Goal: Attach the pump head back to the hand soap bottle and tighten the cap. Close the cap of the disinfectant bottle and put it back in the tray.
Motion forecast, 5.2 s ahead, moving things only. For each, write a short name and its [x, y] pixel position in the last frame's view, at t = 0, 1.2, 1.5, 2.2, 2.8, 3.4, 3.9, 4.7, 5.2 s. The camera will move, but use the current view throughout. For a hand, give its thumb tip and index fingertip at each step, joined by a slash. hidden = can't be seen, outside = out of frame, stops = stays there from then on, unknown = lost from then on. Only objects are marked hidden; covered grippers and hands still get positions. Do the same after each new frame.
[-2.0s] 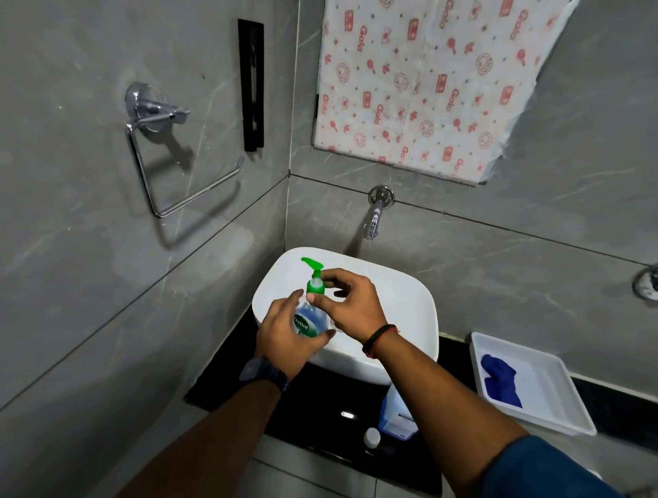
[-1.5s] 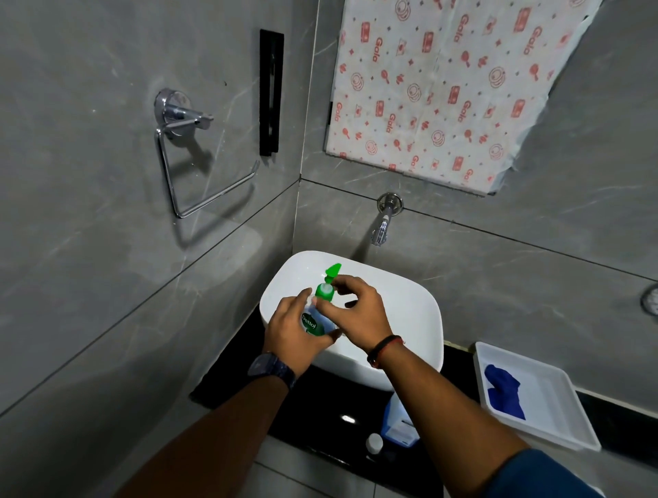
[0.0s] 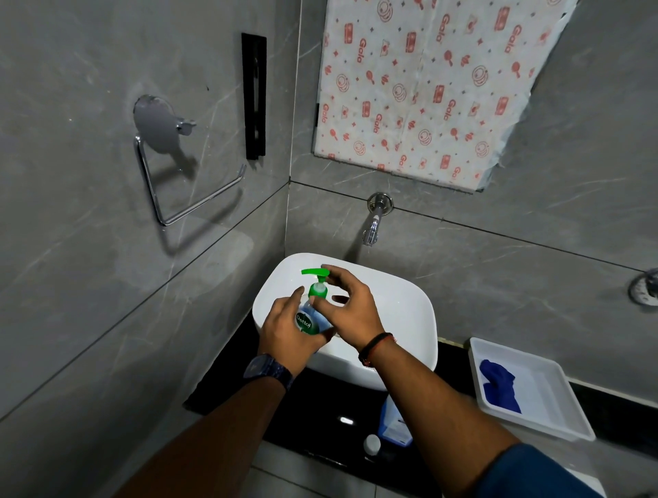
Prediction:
clear hand soap bottle: [313, 317] [312, 318] [313, 315] [311, 318] [287, 326] [251, 373] stops
green pump head: [319, 279] [321, 277] [324, 273] [317, 276] [289, 295] [247, 353] stops
disinfectant bottle with blue liquid: [395, 423] [395, 423] [395, 423] [395, 423] [395, 423] [395, 423] [405, 406] [410, 409] [418, 389]
small white bottle cap: [372, 445] [372, 445] [372, 445] [372, 445] [372, 445] [372, 445] [372, 445] [393, 386] [410, 342]
left hand: [331, 336]/[301, 288] [333, 335]/[301, 288] [327, 331]/[303, 285] [333, 329]/[297, 287] [311, 340]/[275, 306] [275, 386]/[248, 357] [320, 403]/[280, 387] [373, 441]/[368, 436] [410, 346]/[406, 330]
right hand: [309, 298]/[319, 273] [304, 297]/[316, 283] [305, 289]/[318, 278] [318, 269]/[318, 275] [303, 289]/[299, 270] [341, 373]/[348, 357] [398, 403]/[426, 421] [397, 428]/[415, 392] [404, 403]/[423, 369]

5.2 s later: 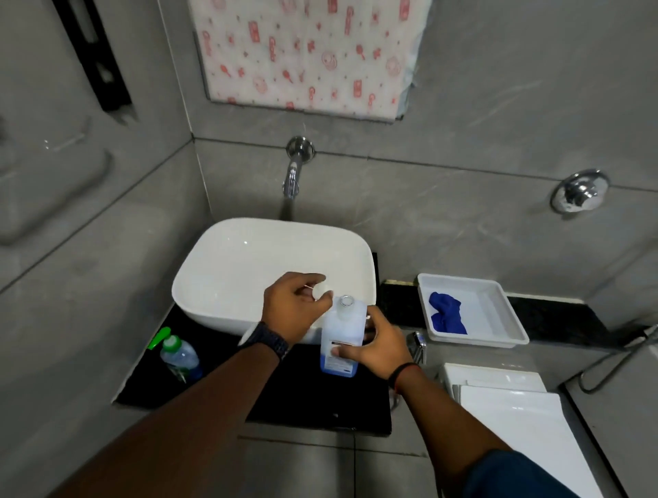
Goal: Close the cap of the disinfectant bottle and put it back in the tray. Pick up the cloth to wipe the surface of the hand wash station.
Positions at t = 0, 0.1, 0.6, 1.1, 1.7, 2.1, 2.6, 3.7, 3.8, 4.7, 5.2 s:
disinfectant bottle with blue liquid: [342, 337] [341, 333] [345, 320] [337, 319] [337, 319] [340, 321] [338, 321] [413, 245] [448, 250] [491, 294] [490, 292]
small white bottle cap: [321, 292] [333, 283] [347, 273] [342, 263] [340, 270] [342, 274] [338, 277] [438, 207] [472, 216] [505, 275] [502, 275]
left hand: [330, 295]/[325, 280] [343, 290]/[340, 271] [354, 285]/[357, 264] [367, 281]/[358, 252] [358, 281]/[346, 257] [355, 284]/[342, 269] [349, 289]/[343, 275] [416, 285]/[398, 241] [444, 281]/[419, 236] [449, 306]/[430, 281] [438, 302]/[428, 281]
right hand: [333, 352]/[352, 314] [330, 344]/[351, 306] [335, 333]/[356, 288] [327, 324]/[349, 280] [325, 325]/[350, 288] [328, 330]/[352, 289] [329, 334]/[347, 292] [409, 244]/[435, 230] [442, 247]/[465, 237] [485, 293]/[504, 285] [437, 309]/[445, 295]

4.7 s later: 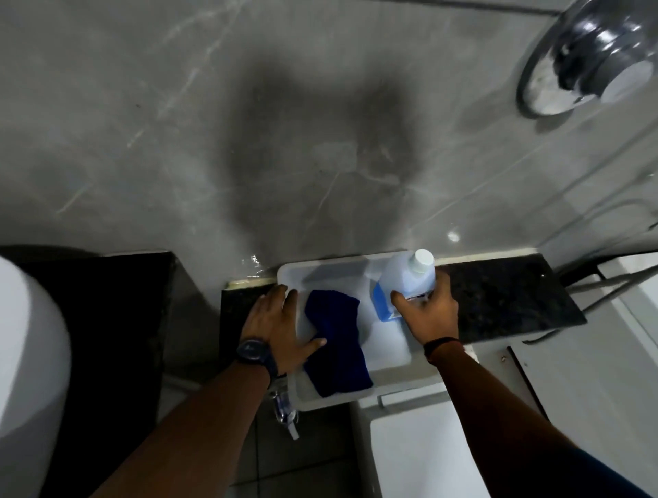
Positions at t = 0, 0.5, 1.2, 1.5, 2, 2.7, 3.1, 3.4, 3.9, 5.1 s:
blue cloth: [337, 342] [323, 330] [320, 350] outside outside outside outside outside outside outside
left hand: [325, 336]/[295, 284] [311, 324]/[293, 281] [270, 359]/[263, 308] outside outside outside outside outside outside outside
right hand: [390, 295]/[423, 273] [309, 336]/[327, 301] [334, 335]/[330, 302] outside outside outside outside outside outside outside

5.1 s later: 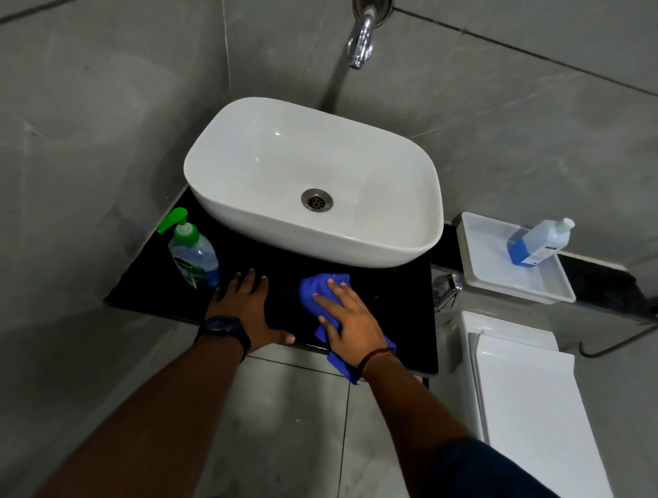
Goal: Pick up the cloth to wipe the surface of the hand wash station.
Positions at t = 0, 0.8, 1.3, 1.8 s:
blue cloth: [334, 318] [361, 313] [511, 270] [486, 256]
left hand: [292, 338]/[265, 274] [323, 326]/[304, 275] [501, 279]/[492, 263] [478, 249]/[473, 226]
right hand: [326, 316]/[319, 293] [371, 315]/[350, 293] [521, 263]/[517, 243] [488, 253]/[484, 238]

